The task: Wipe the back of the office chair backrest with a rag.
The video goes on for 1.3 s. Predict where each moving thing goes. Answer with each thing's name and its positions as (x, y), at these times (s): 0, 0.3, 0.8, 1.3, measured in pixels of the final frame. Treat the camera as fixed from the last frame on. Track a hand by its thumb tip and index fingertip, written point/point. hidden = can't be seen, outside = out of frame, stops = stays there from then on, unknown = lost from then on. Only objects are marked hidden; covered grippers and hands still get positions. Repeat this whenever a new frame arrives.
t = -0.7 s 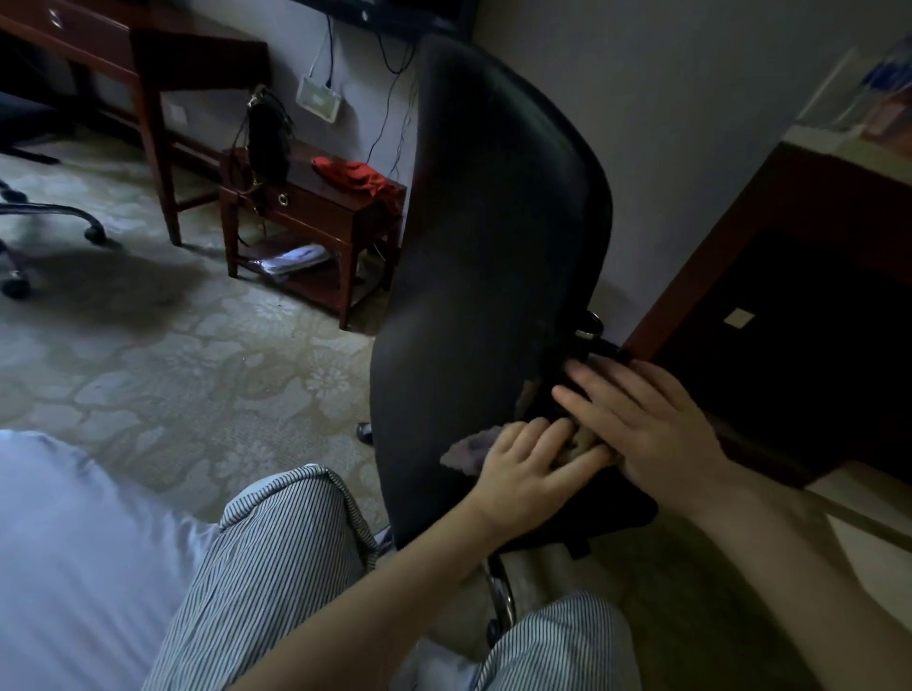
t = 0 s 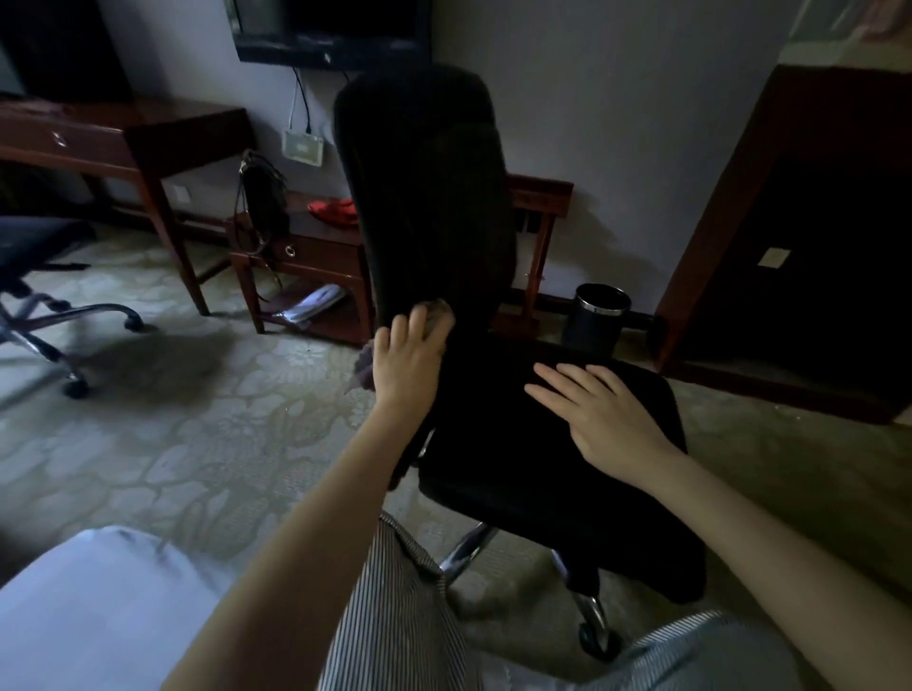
black office chair: (484, 363) (510, 339) (559, 336) (579, 339)
small gray rag: (399, 346) (459, 362) (547, 449) (517, 430)
left hand: (433, 342)/(441, 317) (468, 368)/(475, 347) (550, 450)/(553, 422) (554, 435)/(548, 443)
right hand: (587, 435)/(539, 390) (545, 414)/(524, 378) (573, 453)/(565, 431) (576, 440)/(569, 435)

